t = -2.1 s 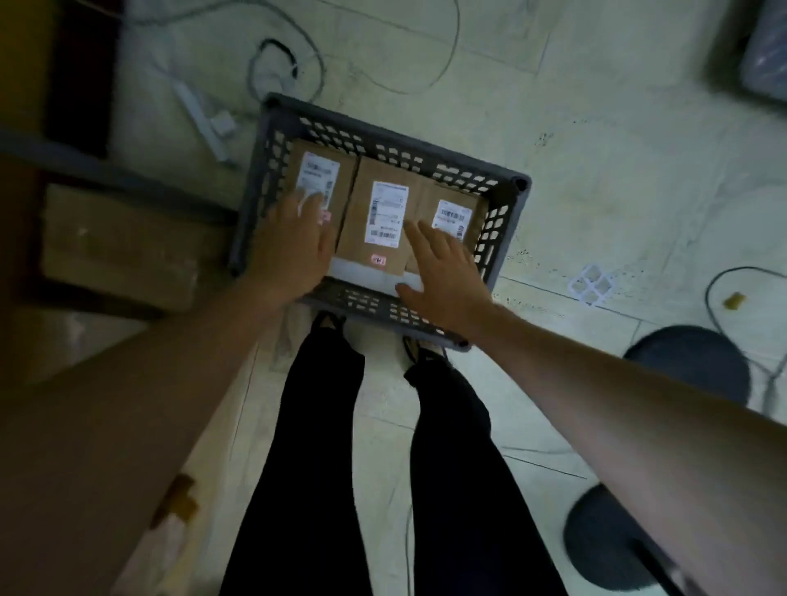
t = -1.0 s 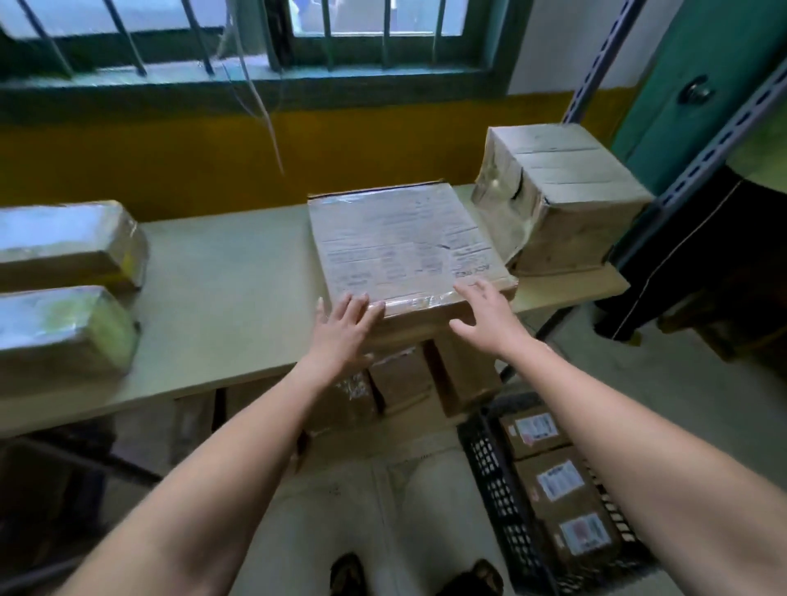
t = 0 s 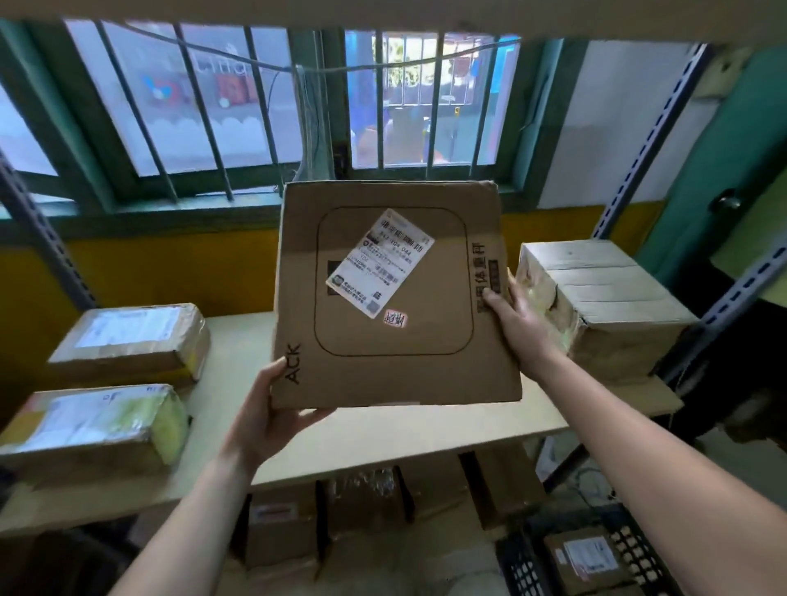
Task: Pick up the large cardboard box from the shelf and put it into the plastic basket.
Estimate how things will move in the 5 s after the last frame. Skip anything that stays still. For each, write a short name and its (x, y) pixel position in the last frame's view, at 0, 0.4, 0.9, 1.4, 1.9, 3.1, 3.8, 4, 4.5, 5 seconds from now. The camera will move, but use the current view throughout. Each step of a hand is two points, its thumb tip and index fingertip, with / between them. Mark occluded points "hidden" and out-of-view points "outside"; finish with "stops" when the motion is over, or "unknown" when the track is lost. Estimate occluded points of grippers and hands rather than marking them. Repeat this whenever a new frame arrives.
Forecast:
flat square ACK cardboard box: (393, 295) (409, 310) (644, 548) outside outside (602, 587) stops
large creased box with torn label: (603, 305) (603, 305) (603, 305) (603, 305) (603, 305) (603, 305) (603, 305) (603, 305) (597, 311) (532, 301)
left hand: (288, 361)/(312, 347) (323, 393)/(332, 372) (600, 459)/(576, 393) outside (570, 576)/(587, 553) (692, 563)/(694, 539) (543, 372)/(549, 326) (557, 354)/(569, 303) (592, 350)/(603, 309) (483, 275)/(455, 263)
right hand: (485, 288)/(501, 266) (495, 299)/(503, 274) outside outside outside outside (610, 374)/(617, 338) (630, 325)/(641, 296) (650, 304)/(680, 281) (514, 327)/(498, 293)

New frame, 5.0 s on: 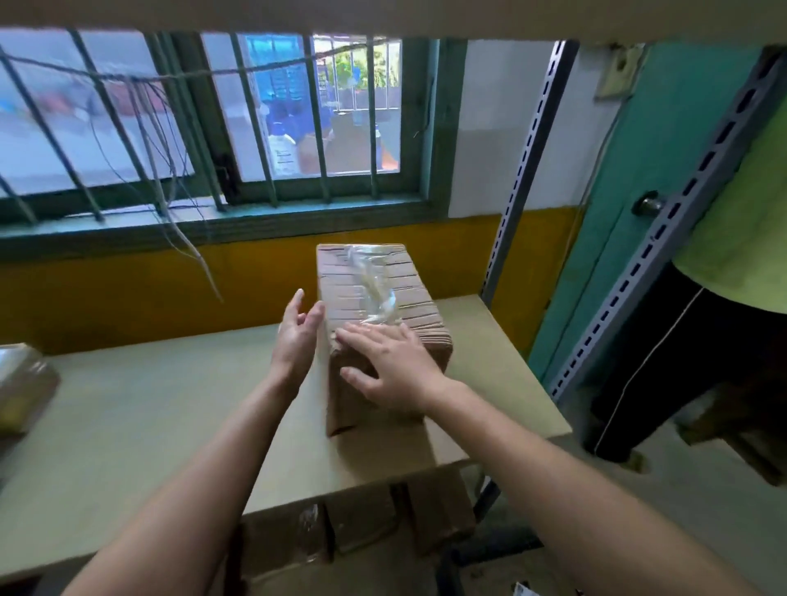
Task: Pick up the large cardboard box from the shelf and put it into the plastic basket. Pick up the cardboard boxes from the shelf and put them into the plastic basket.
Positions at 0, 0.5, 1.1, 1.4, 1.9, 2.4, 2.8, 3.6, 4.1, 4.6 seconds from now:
large creased box with torn label: (381, 329) (327, 371) (301, 381) (404, 407) outside outside outside (534, 568) (534, 568) hidden
left hand: (325, 302)/(307, 288) (254, 419)/(258, 388) (253, 373)/(230, 343) (327, 415)/(319, 346) outside outside/(547, 572) (502, 558)/(521, 534) (455, 595)/(460, 570) (291, 573)/(291, 549) outside/(115, 595)
right hand: (338, 366)/(331, 325) (350, 353)/(374, 318) (333, 376)/(337, 340) (417, 487)/(450, 413) outside outside outside outside outside/(307, 571) outside

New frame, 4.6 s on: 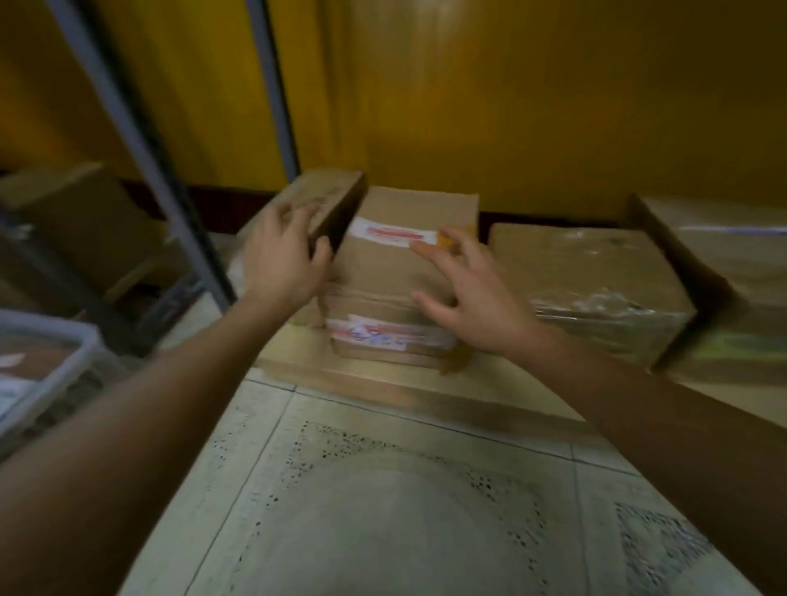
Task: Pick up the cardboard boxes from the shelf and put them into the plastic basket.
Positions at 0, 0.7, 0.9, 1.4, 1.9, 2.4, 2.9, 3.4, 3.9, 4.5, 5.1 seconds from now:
narrow printed box with yellowish tape: (314, 209) (312, 219) (298, 233) (390, 179) (395, 112) (276, 228) (297, 241) stops
cardboard box with orange tape patch: (400, 270) (400, 270) (400, 270) (400, 270) (400, 270) (400, 270) (400, 270) (417, 266) (419, 273) (413, 260) (404, 255)
left hand: (324, 234)/(309, 202) (272, 261)/(252, 257) (242, 277)/(239, 268) (317, 165)/(348, 164) (320, 145)/(304, 59) (254, 205)/(248, 207) (275, 256)/(269, 242) (337, 253)/(339, 249) (350, 279)/(341, 294) (379, 249)/(382, 215) (373, 288)/(371, 295)
right hand: (409, 293)/(408, 239) (249, 225)/(319, 198) (253, 220)/(315, 195) (464, 217)/(474, 186) (442, 131)/(434, 132) (272, 231)/(305, 192) (335, 291)/(366, 232) (409, 305)/(425, 265) (449, 288)/(468, 282) (462, 254)/(487, 249) (418, 251)/(447, 195)

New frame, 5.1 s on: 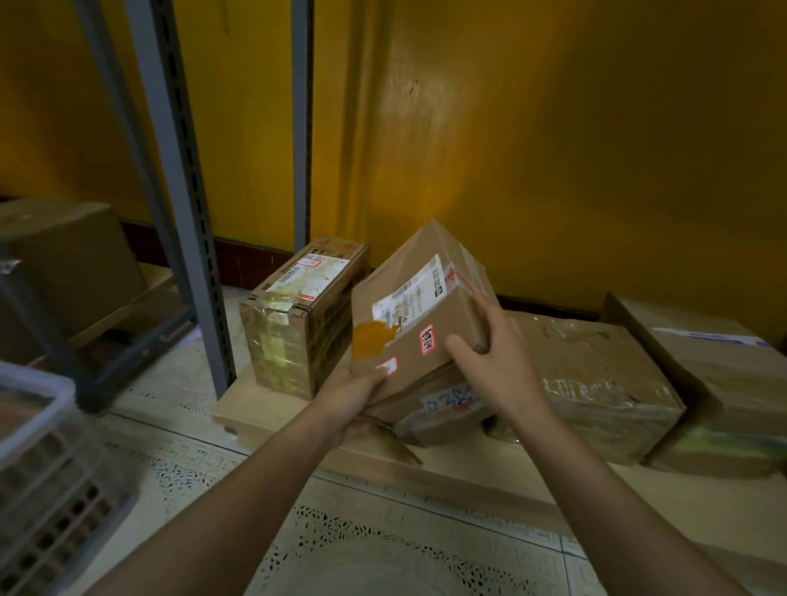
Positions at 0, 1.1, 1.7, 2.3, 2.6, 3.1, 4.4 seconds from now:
cardboard box with orange tape patch: (421, 332) outside hidden hidden hidden hidden hidden
left hand: (391, 362)/(388, 369) (606, 254)/(579, 191) unknown
right hand: (447, 333)/(472, 284) outside unknown

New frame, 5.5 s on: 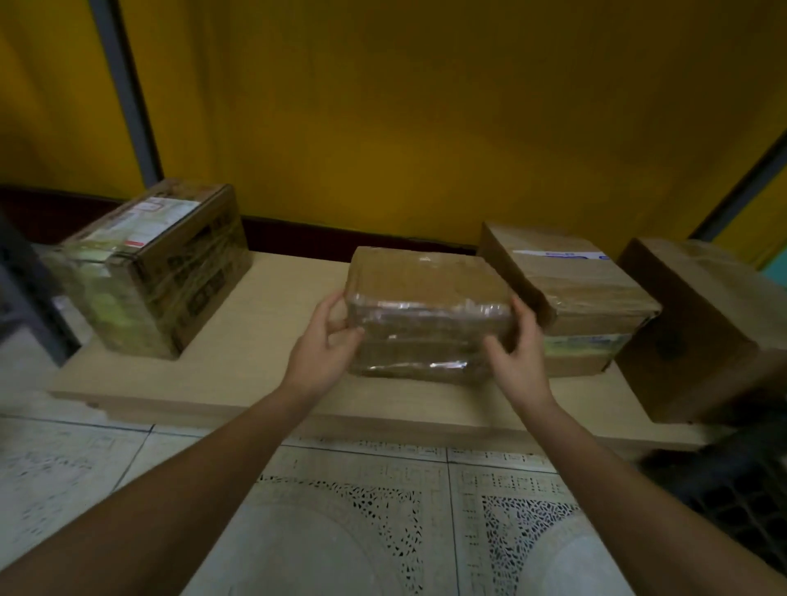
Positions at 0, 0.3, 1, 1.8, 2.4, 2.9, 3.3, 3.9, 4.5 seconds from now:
small box wrapped in clear tape: (428, 313) (413, 342) (399, 333) (356, 312) (361, 292) (370, 293) stops
cardboard box with blue-and-white tape: (572, 295) (572, 295) (572, 295) (572, 295) (547, 305) (506, 333) (523, 322) (529, 321) (518, 319)
left hand: (363, 324)/(344, 282) (339, 265)/(334, 251) (310, 302)/(333, 317) (360, 355)/(370, 310) (405, 316)/(415, 271) (517, 333)/(509, 304) (478, 321)/(475, 298) (465, 341)/(472, 328) (524, 322)/(516, 319)
right hand: (483, 330)/(509, 288) (510, 274)/(474, 284) (468, 296)/(464, 304) (393, 310)/(407, 288) (499, 321)/(523, 284) (594, 319)/(568, 329) (510, 304)/(490, 310) (532, 279)/(514, 281) (599, 331)/(601, 324)

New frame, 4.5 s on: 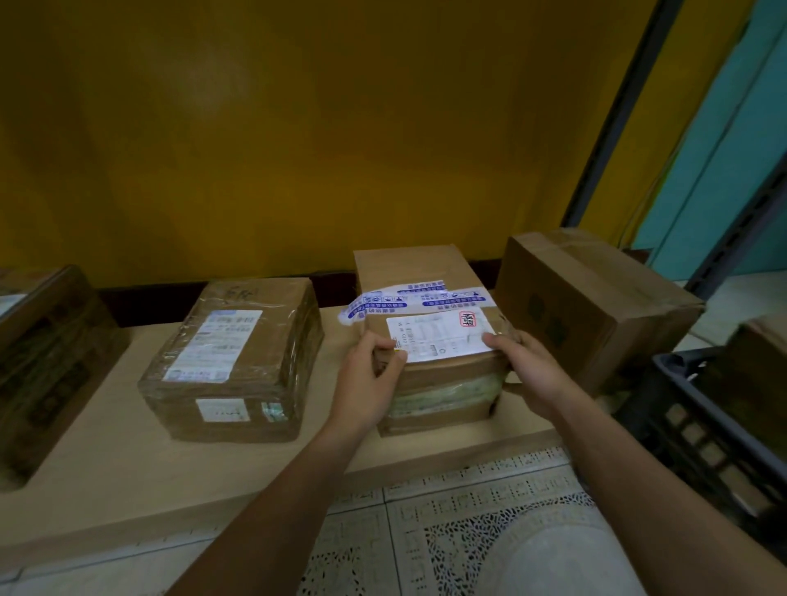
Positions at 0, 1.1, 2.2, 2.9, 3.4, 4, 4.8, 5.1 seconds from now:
cardboard box with blue-and-white tape: (427, 334) outside outside stops
tall brown box with green print: (594, 307) (594, 307) (610, 309) (477, 339) (455, 321) (446, 346) (462, 292) (584, 94)
left hand: (404, 348)/(397, 346) outside (584, 321)/(572, 290) (390, 348)/(379, 314) (443, 341)/(422, 318) (396, 309)/(364, 307) (430, 301)/(411, 228) (482, 178)/outside
right hand: (480, 337)/(487, 328) outside (657, 290)/(667, 258) (480, 277)/(518, 237) (497, 293)/(539, 269) (490, 307)/(519, 278) (506, 334)/(508, 269) (662, 102)/outside

